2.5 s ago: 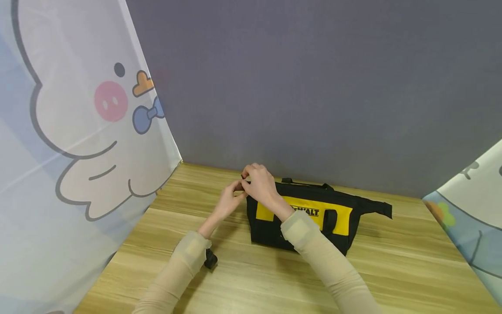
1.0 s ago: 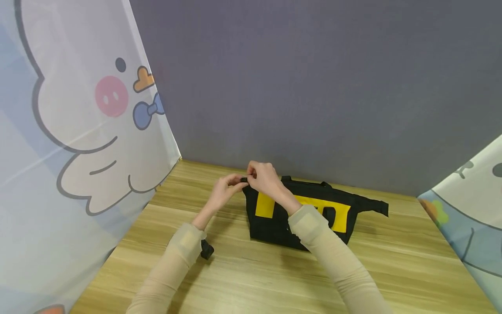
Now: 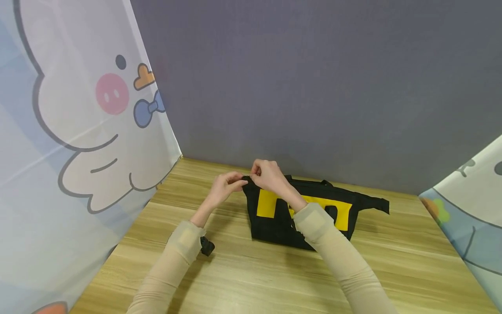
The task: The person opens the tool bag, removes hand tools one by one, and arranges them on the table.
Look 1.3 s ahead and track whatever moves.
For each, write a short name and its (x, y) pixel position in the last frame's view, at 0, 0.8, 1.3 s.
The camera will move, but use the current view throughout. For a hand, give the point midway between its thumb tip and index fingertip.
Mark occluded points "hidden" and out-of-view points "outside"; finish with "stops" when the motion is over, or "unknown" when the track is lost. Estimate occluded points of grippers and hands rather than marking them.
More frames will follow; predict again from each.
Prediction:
right hand: (251, 177) (254, 176) (261, 178)

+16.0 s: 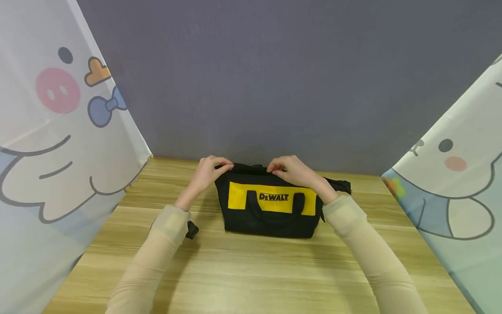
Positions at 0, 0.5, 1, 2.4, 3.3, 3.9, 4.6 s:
left hand: (231, 167) (232, 173) (236, 169) (245, 175) (249, 174) (252, 180) unknown
right hand: (270, 174) (267, 173) (266, 176) (255, 185) (260, 188) (264, 197) (259, 194)

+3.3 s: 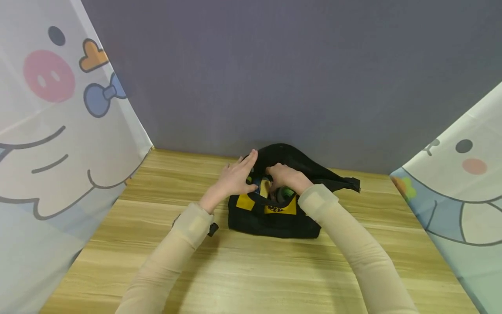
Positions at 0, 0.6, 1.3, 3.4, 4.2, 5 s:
yellow utility knife: (264, 188) (264, 188) (263, 188) hidden (271, 184) (276, 176)
right hand: (267, 185) (271, 194) (265, 190) (262, 185) (263, 174) (269, 164)

